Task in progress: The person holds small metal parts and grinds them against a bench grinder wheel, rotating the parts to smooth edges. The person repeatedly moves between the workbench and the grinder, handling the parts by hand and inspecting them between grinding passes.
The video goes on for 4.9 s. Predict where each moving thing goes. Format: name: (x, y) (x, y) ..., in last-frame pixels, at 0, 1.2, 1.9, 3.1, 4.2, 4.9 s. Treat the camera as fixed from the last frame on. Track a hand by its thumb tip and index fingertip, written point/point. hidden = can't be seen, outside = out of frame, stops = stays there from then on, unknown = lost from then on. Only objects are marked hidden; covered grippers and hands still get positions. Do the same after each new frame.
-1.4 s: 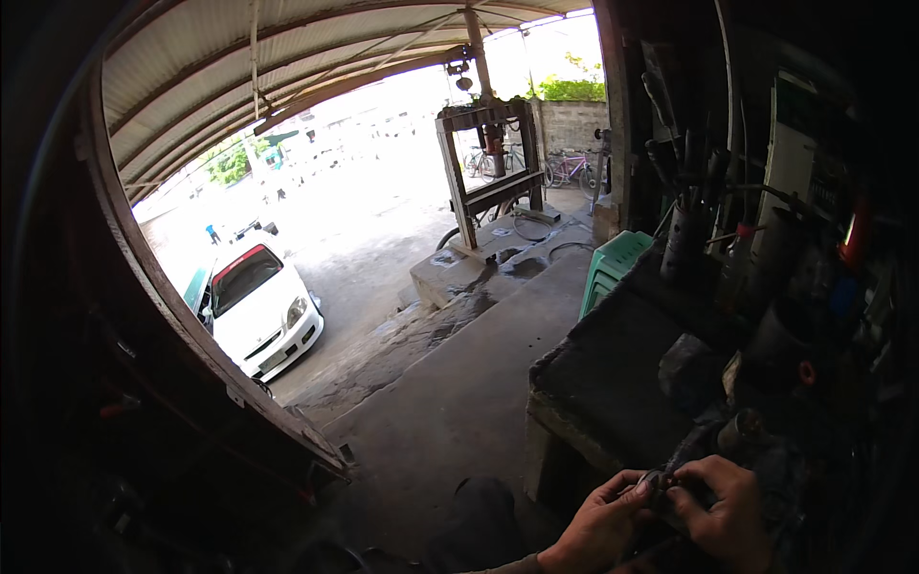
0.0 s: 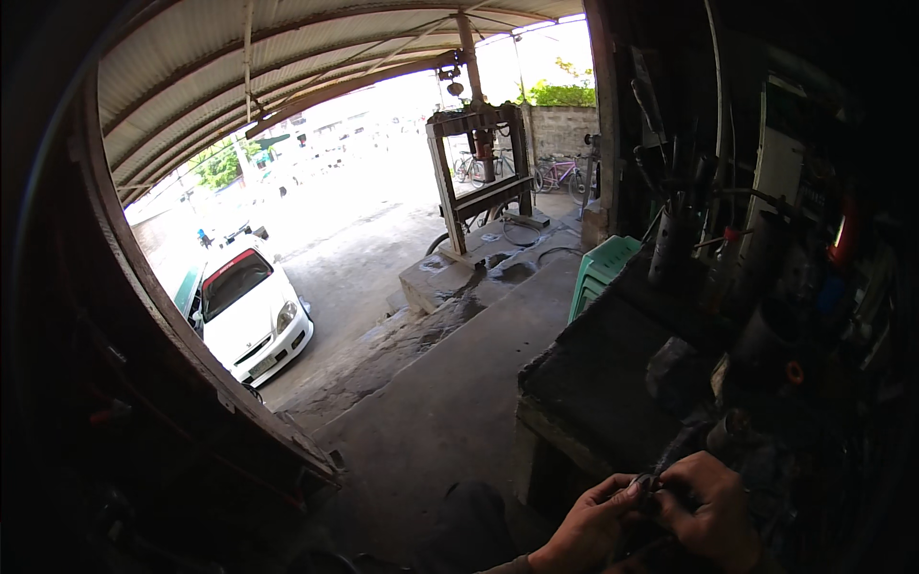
round solenoid end cap: (646, 492) (640, 494) (643, 495) (653, 493) (651, 501) (646, 513)
right hand: (654, 501)/(666, 482) (664, 501)/(661, 486) (669, 499)/(662, 488) (683, 481)/(677, 470) (666, 493)/(667, 491) (655, 518)/(660, 495)

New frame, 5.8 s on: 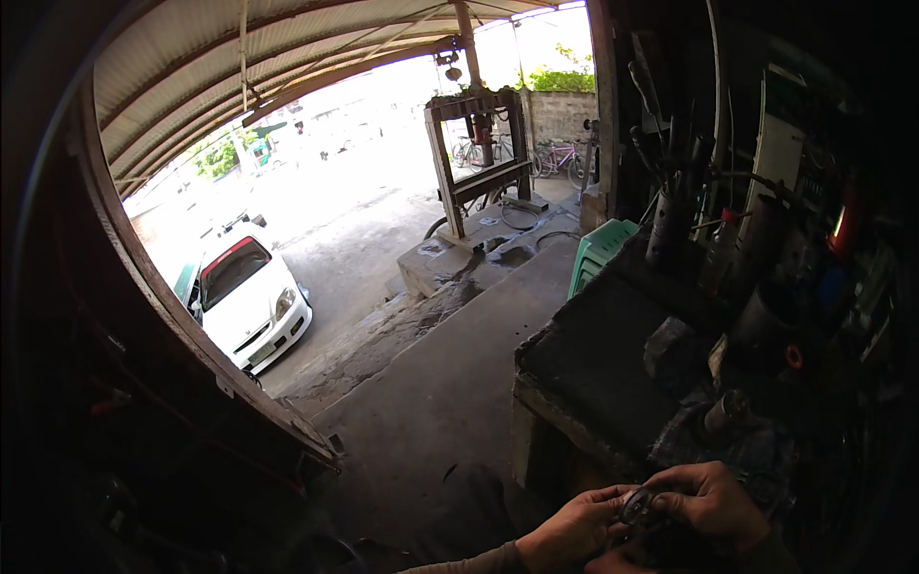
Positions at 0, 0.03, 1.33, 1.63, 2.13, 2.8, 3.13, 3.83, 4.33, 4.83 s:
round solenoid end cap: (638, 508) (638, 507) (661, 485) (701, 457) (692, 450) stops
small copper terminal bolt: hidden hidden (622, 477) (628, 483) (625, 485) (646, 497) (660, 502) (658, 507) stops
left hand: (626, 497)/(646, 491) (625, 496)/(646, 490) (607, 474)/(624, 469) (614, 481)/(623, 472) (610, 481)/(625, 475) (624, 490)/(644, 491) (636, 498)/(656, 499) (633, 507)/(652, 501) (633, 506)/(652, 501) (636, 513)/(645, 496)
right hand: (654, 500)/(647, 488) (654, 498)/(648, 486) (663, 507)/(679, 458) (699, 483)/(713, 440) (689, 472)/(703, 428) (654, 513)/(665, 473) (657, 510)/(658, 485) (656, 514)/(657, 495) stops

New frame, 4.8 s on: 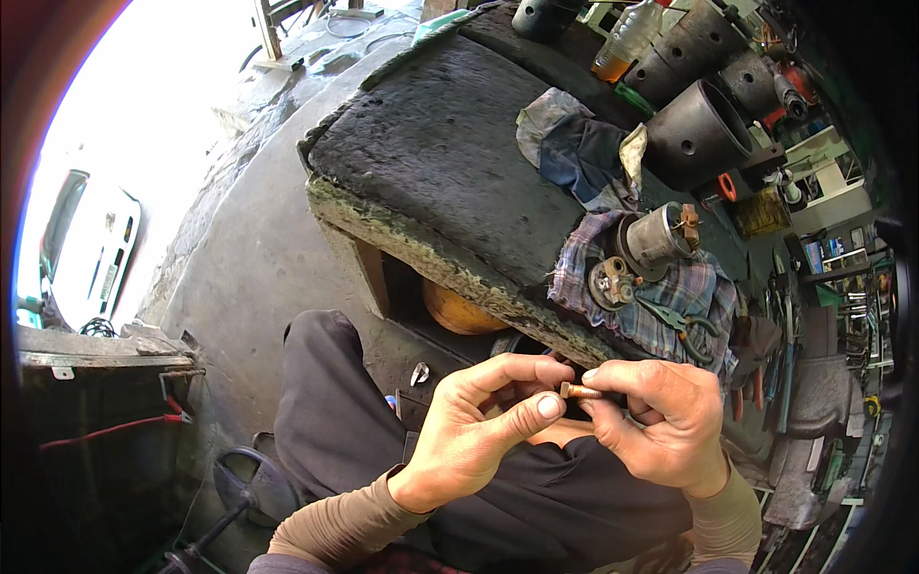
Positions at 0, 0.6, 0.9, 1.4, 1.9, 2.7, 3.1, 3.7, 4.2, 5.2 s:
small copper terminal bolt: (579, 390) (584, 386) (594, 380) (604, 393) (549, 381) (477, 407) (449, 400) hidden hidden hidden
left hand: (554, 406)/(560, 369) (510, 387)/(508, 345) (338, 384)/(317, 347) (497, 397)/(506, 372) (538, 390)/(537, 363) (463, 407)/(478, 398) (435, 396)/(453, 395) (383, 417)/(413, 422) (290, 426)/(309, 420) (95, 265)/(102, 229)
right hand: (588, 402)/(594, 380) (593, 395)/(599, 375) (607, 388)/(612, 371) (603, 405)/(611, 379) (584, 392)/(582, 368) (623, 418)/(560, 403) (482, 466)/(480, 475) (404, 492)/(377, 466) (290, 521)/(248, 501) (79, 283)/(62, 270)

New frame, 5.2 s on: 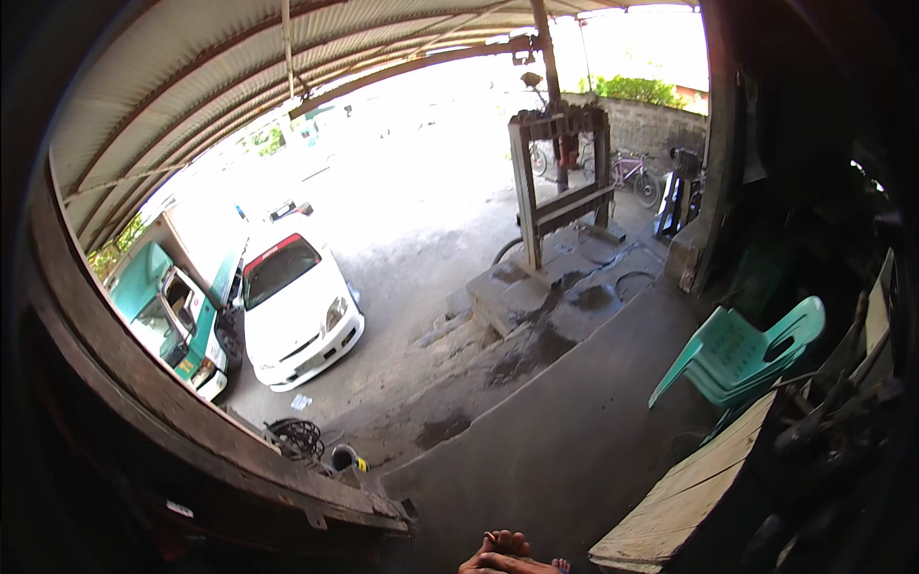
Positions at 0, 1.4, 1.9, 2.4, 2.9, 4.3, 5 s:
left hand: (482, 546)/(502, 533) (570, 260)/(579, 256) (617, 193)/(626, 198) (644, 168)/(648, 176) (647, 185)/(649, 191) (661, 149)/(662, 153) (670, 150)/(671, 153)
right hand: outside/(486, 572) (585, 245)/(581, 237) (636, 185)/(636, 186) (647, 157)/(648, 157) (649, 180)/(650, 179) (663, 150)/(664, 150) (674, 151)/(674, 152)

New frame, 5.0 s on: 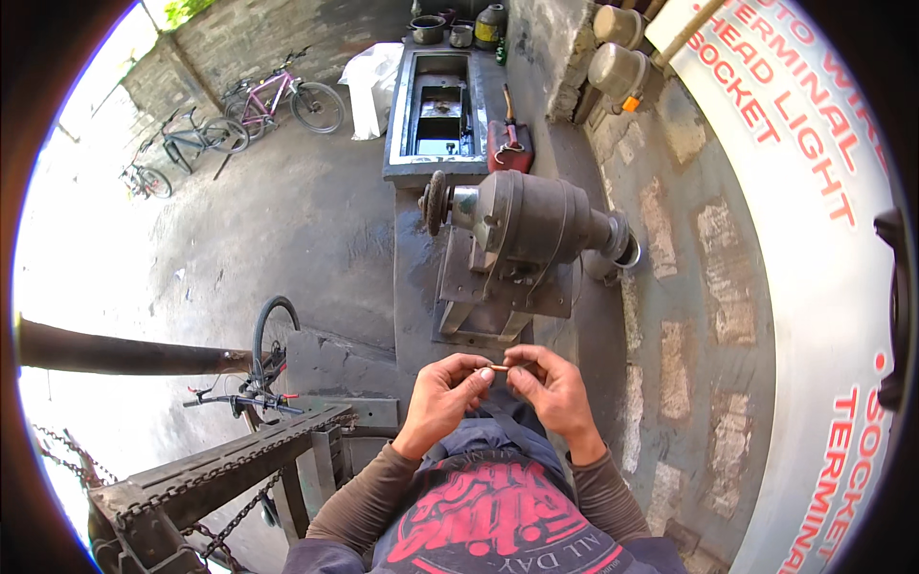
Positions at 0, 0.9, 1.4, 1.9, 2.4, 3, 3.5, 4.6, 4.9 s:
small copper terminal bolt: (498, 369) (440, 285) (448, 266) (449, 255) (447, 256) (450, 255) (448, 258) stops
left hand: (487, 370)/(491, 367) (431, 285)/(437, 288) (440, 264)/(446, 269) (440, 257)/(451, 262) (440, 259)/(451, 263) (443, 258)/(452, 265) (442, 262)/(454, 266) stops
right hand: (515, 370)/(511, 356) (488, 310)/(496, 291) (453, 266)/(452, 266) (454, 256)/(453, 256) (451, 255)/(451, 257) (453, 254)/(454, 256) (452, 256)/(453, 259) stops

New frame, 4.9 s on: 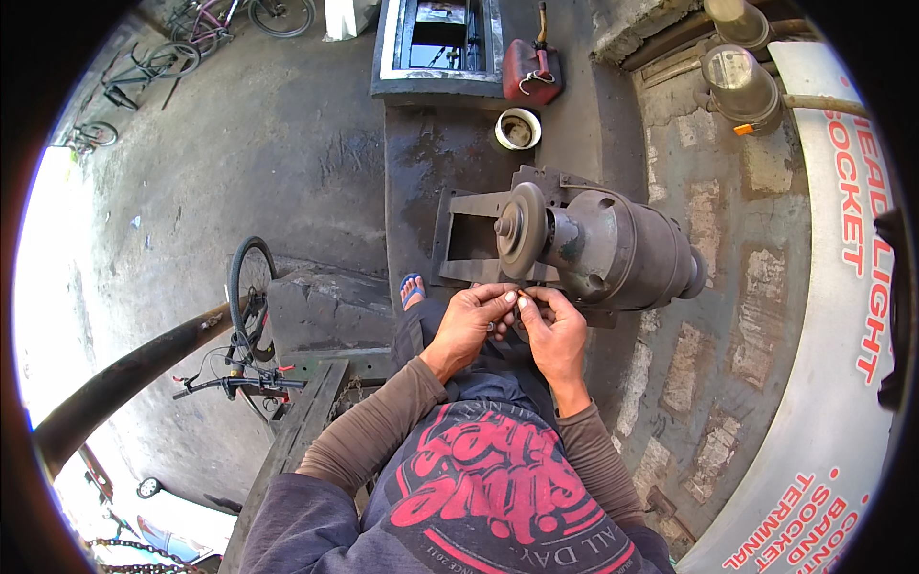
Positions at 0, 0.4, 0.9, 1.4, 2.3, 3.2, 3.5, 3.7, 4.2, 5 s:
right hand: (525, 299)/(526, 294) (520, 288)/(519, 285) (520, 283)/(522, 281) (520, 289)/(523, 287) (521, 285)/(519, 287) (520, 286)/(516, 288) (521, 284)/(517, 290) (524, 282)/(517, 289) (527, 281)/(516, 290) (531, 278)/(518, 292)

